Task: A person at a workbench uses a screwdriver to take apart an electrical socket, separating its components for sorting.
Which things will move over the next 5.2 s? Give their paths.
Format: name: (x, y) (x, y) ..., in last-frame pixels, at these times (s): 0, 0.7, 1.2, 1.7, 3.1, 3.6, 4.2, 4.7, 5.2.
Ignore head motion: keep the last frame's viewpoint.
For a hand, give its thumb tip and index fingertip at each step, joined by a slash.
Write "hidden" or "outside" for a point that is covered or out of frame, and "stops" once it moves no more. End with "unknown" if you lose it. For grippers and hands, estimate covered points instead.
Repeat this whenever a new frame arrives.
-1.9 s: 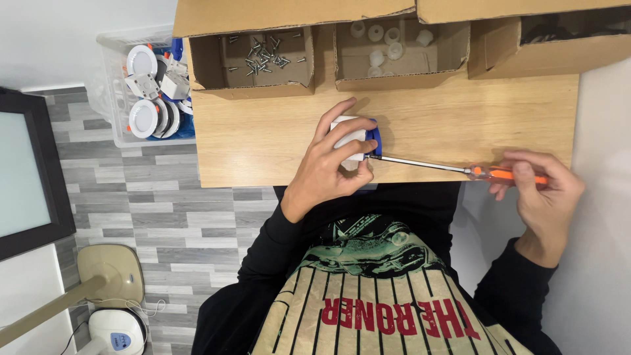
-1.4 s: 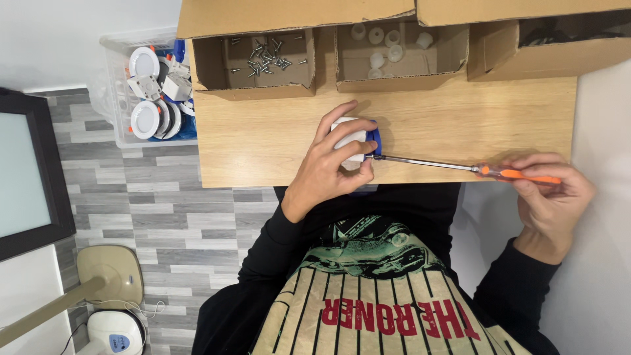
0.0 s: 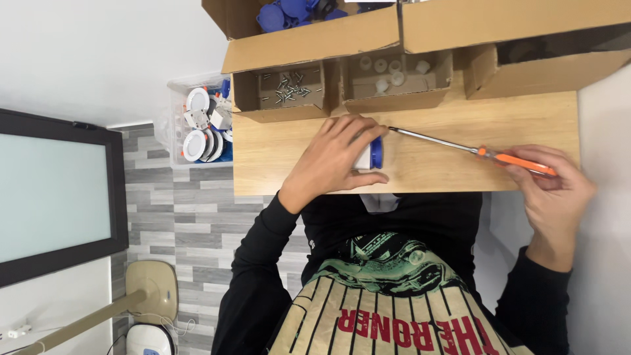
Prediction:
orange-handled screwdriver: (473, 151) (455, 147) (451, 141) (442, 121) (442, 121) (431, 100) (506, 28) (436, 19) outside
blue socket with flip lid: (377, 153) (363, 148) (367, 158) (379, 174) hidden hidden outside outside outside
white socket base box: (363, 156) (376, 156) (354, 147) (323, 134) stops
black rubber gasket: hidden hidden (371, 158) (385, 172) (515, 65) hidden hidden hidden hidden
left hand: (388, 182)/(385, 130) (377, 167)/(372, 128) (374, 185)/(367, 149) (377, 198)/(379, 163) unknown
right hand: (507, 162)/(519, 154) (483, 163)/(493, 155) (464, 158)/(468, 152) (395, 158)/(392, 156) (495, 59)/(498, 49) (410, 97)/(412, 86) (498, 40)/(508, 23) outside outside

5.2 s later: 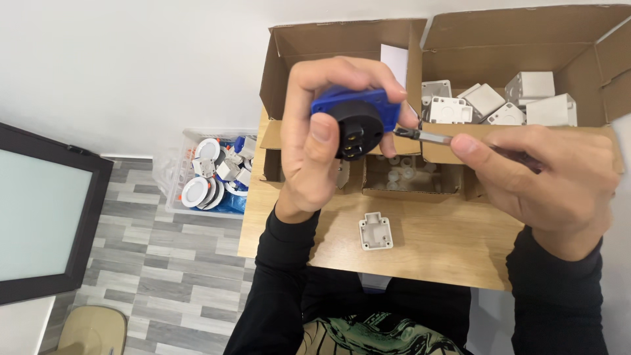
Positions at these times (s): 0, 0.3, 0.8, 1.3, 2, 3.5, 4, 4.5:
orange-handled screwdriver: (449, 141) (435, 145) (443, 139) (468, 141) (412, 134) (413, 138) (443, 133) (437, 146)
blue socket with flip lid: (355, 120) (360, 121) (360, 124) (364, 129) (351, 120) (349, 110) (336, 102) (346, 116)
left hand: (322, 122)/(360, 84) (339, 116)/(372, 90) (352, 120)/(378, 93) (366, 118)/(401, 110) (352, 94)/(383, 108) (341, 78)/(367, 95) (318, 70)/(352, 75) (334, 88)/(364, 94)
right hand: (480, 127)/(457, 139) (461, 135)/(442, 145) (481, 123)/(446, 140) (477, 124)/(456, 142) (441, 131)/(420, 131) (438, 130)/(391, 133) (469, 118)/(407, 118) (462, 129)/(397, 138)

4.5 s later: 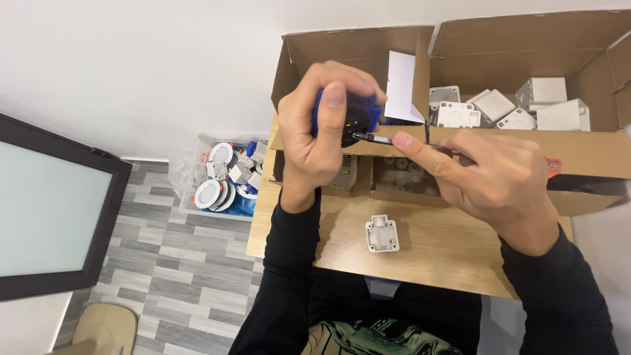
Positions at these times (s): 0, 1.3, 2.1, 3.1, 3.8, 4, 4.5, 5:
orange-handled screwdriver: (441, 149) (437, 145) (443, 148) (451, 146) (435, 140) (429, 137) (485, 90) (493, 94)
blue socket with flip lid: (349, 115) (357, 101) (352, 117) (355, 110) (364, 119) (361, 112) (357, 68) (397, 79)
left hand: (338, 89)/(367, 95) (331, 65)/(370, 78) (322, 82)/(366, 95) (328, 74)/(366, 86) (343, 81)/(373, 99) (337, 74)/(373, 94) (361, 82)/(357, 40) (394, 103)/(387, 58)
right hand: (466, 133)/(401, 140) (448, 130)/(398, 124) (445, 134)/(408, 128) (464, 128)/(410, 119) (419, 145)/(406, 121) (417, 142)/(404, 114) (493, 94)/(488, 80) (492, 94)/(489, 79)

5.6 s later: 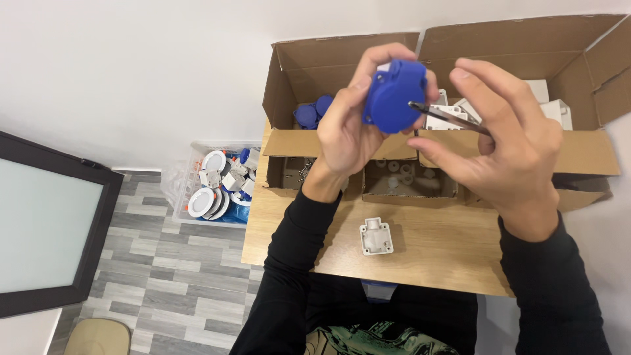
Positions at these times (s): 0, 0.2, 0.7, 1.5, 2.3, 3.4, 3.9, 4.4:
orange-handled screwdriver: (473, 126) (463, 133) (453, 156) (513, 112) (458, 157) (465, 155) (479, 148) (476, 142)
blue socket with flip lid: (396, 97) (406, 103) (413, 128) (424, 127) (407, 135) (414, 133) (409, 119) (414, 114)
left hand: (368, 80)/(412, 63) (380, 80)/(426, 67) (395, 81)/(424, 98) (401, 91)/(440, 98) (401, 98)/(437, 91) (404, 102)/(438, 87) (428, 149)/(412, 77) (418, 128)/(423, 89)
right hand: (406, 140)/(458, 74) (397, 140)/(450, 81) (414, 168)/(437, 101) (508, 114)/(461, 124) (392, 163)/(432, 119) (402, 159)/(445, 107) (433, 155)/(460, 98) (434, 129)/(448, 95)

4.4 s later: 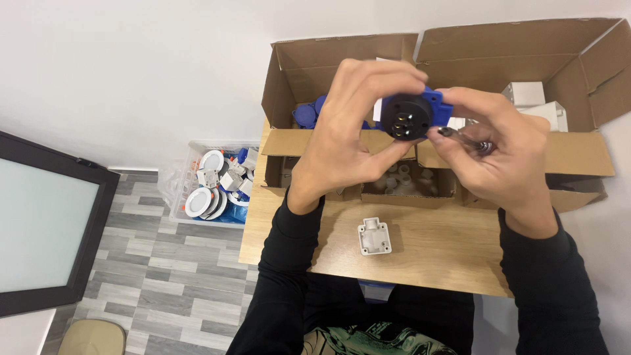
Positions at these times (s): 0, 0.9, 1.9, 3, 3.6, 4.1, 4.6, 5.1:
orange-handled screwdriver: (473, 143) (487, 141) (412, 212) (445, 167) (476, 161) (474, 155) (480, 148) (496, 134)
blue socket with flip lid: (412, 114) (411, 110) (333, 89) hidden hidden hidden hidden hidden
white socket base box: (374, 238) (374, 238) (372, 234) (396, 157) (424, 131) (417, 111) (414, 113) (433, 121)
left hand: (416, 129)/(421, 90) (426, 134)/(423, 72) (351, 99)/(336, 70) (398, 116)/(400, 86) (422, 167)/(437, 81) (430, 150)/(415, 83) (430, 146)/(413, 62) (432, 131)/(423, 89)
right hand: (432, 130)/(446, 96) (428, 130)/(447, 100) (377, 241)/(362, 212) (409, 187)/(407, 136) (423, 156)/(447, 111) (419, 160)/(453, 114) (430, 147)/(455, 111) (461, 141)/(473, 98)

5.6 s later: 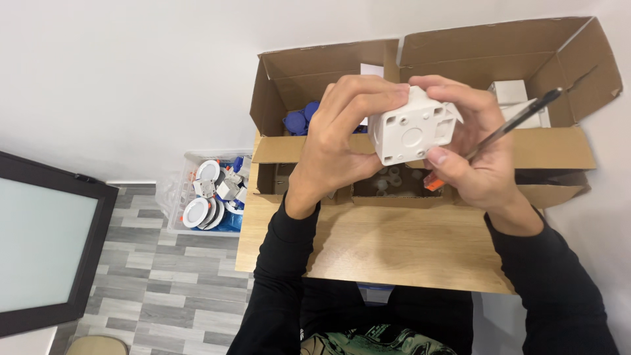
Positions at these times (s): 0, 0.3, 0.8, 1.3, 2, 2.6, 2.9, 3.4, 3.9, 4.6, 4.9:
orange-handled screwdriver: (483, 144) (478, 143) (459, 134) (463, 132) (470, 126) stops
left hand: (407, 133)/(404, 100) (409, 132)/(408, 103) (415, 123)/(430, 109) (405, 118)/(437, 115) (412, 119)/(439, 112) (413, 119)/(438, 111) (412, 119)/(440, 111) (413, 119)/(438, 111) (413, 126)/(438, 107) stops
right hand: (429, 149)/(436, 96) (427, 151)/(426, 95) (439, 142)/(438, 104) (441, 137)/(444, 115) (440, 136)/(441, 112) (439, 134)/(442, 111) (439, 132)/(443, 114) (442, 135)/(444, 114) (438, 128)/(443, 114) stops

